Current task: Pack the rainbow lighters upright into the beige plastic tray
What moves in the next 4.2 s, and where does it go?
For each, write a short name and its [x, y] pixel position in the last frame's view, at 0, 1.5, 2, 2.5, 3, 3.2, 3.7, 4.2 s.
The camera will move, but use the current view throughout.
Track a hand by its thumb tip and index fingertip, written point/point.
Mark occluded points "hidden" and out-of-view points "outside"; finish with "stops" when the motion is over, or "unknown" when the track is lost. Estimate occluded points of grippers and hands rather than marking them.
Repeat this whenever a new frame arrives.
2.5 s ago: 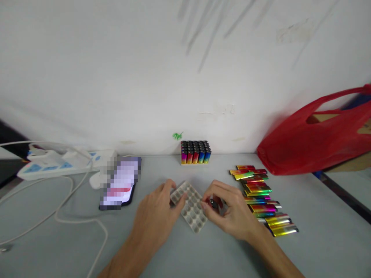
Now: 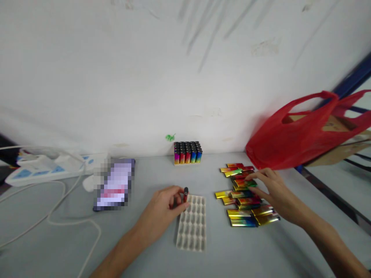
red rainbow lighter: [185, 195] [176, 195] [177, 195] [179, 196] stops
green rainbow lighter: [246, 184] [199, 190] [196, 191] [196, 193] [204, 182] [209, 182] stops
left hand: [190, 203]/[185, 205] [183, 196]/[178, 205] [181, 199]/[182, 200] [188, 206]/[180, 206] stops
right hand: [252, 185]/[247, 181] [182, 192]/[183, 187] [177, 195]/[179, 189] [181, 198]/[182, 190] [203, 171]/[195, 182] [207, 171]/[212, 193] [209, 171]/[216, 193] [208, 171]/[211, 191]

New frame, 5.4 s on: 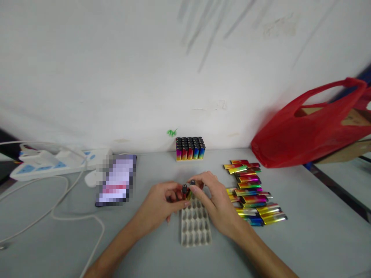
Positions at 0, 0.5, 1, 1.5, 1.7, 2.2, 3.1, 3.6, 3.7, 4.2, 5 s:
red rainbow lighter: [233, 165] [233, 165] [224, 167] [197, 177] [197, 176] [203, 178] [216, 179] [216, 178] [216, 178] [213, 177] [195, 189]
right hand: [190, 187]/[188, 188] [206, 176]/[205, 171] [206, 178]/[209, 168] [200, 180]/[197, 170] [196, 184]/[191, 177] [203, 180]/[199, 178] [212, 173]/[219, 190] [215, 167]/[220, 189] [215, 168]/[219, 189] [211, 168]/[212, 186] [195, 179]/[192, 183]

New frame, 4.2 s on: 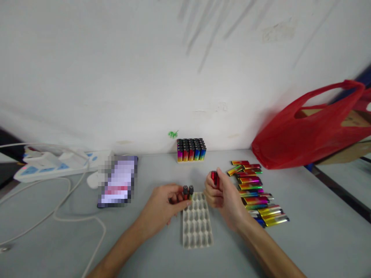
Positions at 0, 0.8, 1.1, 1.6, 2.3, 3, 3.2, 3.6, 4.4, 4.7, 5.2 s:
red rainbow lighter: [214, 178] [197, 190] stops
green rainbow lighter: [235, 170] [235, 170] [235, 170] [233, 171] [213, 182] [205, 179] [211, 175] [218, 179] [218, 180] [218, 180] [213, 180]
right hand: [212, 169]/[213, 187] [196, 180]/[194, 185] [196, 185]/[192, 191] [215, 177]/[224, 167] [212, 180]/[211, 175] [208, 183]/[202, 175] [209, 178]/[204, 175] [218, 164]/[223, 190] [217, 170]/[223, 191] [217, 172]/[223, 191] [211, 170]/[209, 187]

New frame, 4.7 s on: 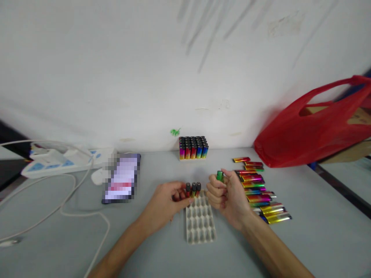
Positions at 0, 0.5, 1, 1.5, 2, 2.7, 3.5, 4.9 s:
green rainbow lighter: [220, 177] [215, 178] [206, 184] [203, 188] stops
red rainbow lighter: [241, 159] [241, 159] [241, 159] [241, 159] [242, 159] [210, 171] [217, 179] [221, 175]
right hand: [219, 170]/[225, 188] [213, 167]/[211, 184] [211, 169]/[206, 179] [203, 181]/[198, 183] [221, 168]/[228, 158] [209, 178]/[204, 179] [216, 177]/[213, 169] [219, 164]/[223, 186]

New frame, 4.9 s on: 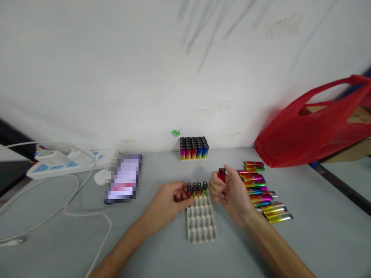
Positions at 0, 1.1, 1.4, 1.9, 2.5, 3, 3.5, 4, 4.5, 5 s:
red rainbow lighter: [221, 175] [220, 178] [218, 178] [212, 186] [209, 188] stops
red rainbow lighter: [254, 163] [254, 163] [254, 163] [254, 163] [254, 163] [255, 164] [240, 156] [230, 156] [218, 163] [207, 170]
green rainbow lighter: [254, 168] [254, 168] [254, 168] [254, 168] [254, 168] [251, 169] [225, 165] [227, 164] [226, 165] [224, 168]
right hand: [219, 164]/[223, 186] [217, 173]/[224, 188] [216, 166]/[213, 180] [216, 171]/[215, 179] [216, 174]/[208, 177] [236, 166]/[246, 162] [218, 169]/[221, 160] [222, 164]/[223, 155] [216, 170]/[214, 160] [210, 176]/[202, 168]

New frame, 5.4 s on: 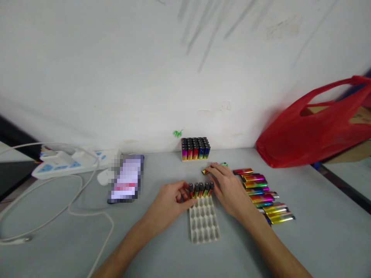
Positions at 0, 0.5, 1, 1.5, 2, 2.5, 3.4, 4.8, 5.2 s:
beige plastic tray: [204, 217] [206, 219] [206, 219] [207, 220] [204, 218] [205, 218] [207, 209] stops
red rainbow lighter: [191, 191] [186, 197] [187, 198] [185, 200] [182, 208] [184, 218] [189, 214] stops
green rainbow lighter: [196, 191] [192, 195] [192, 197] [190, 197] [186, 203] [187, 209] [190, 206] stops
red rainbow lighter: [201, 190] [196, 193] [196, 193] [194, 194] [189, 198] [189, 203] [190, 199] stops
green rainbow lighter: [206, 189] [201, 190] [201, 190] [198, 191] [193, 194] [191, 197] [191, 193] stops
red rainbow lighter: [211, 188] [205, 186] [204, 187] [202, 188] [196, 190] [193, 192] [191, 187] stops
red rainbow lighter: [209, 171] [213, 173] [222, 177] [222, 177] [221, 175] [216, 179] [222, 178] [219, 177] [209, 185]
left hand: [197, 200]/[189, 200] [195, 204]/[186, 199] [200, 210]/[197, 181] [202, 207]/[199, 175] [197, 236]/[200, 181] [196, 234]/[203, 193] [197, 226]/[200, 181] [196, 227]/[199, 179] [193, 225]/[196, 194]
right hand: [212, 176]/[204, 169] [213, 175]/[207, 172] [212, 178]/[204, 182] [203, 187]/[194, 184] [216, 174]/[214, 172] [216, 176]/[219, 179] [221, 167]/[227, 190] [217, 168]/[218, 187] [202, 177]/[201, 188]

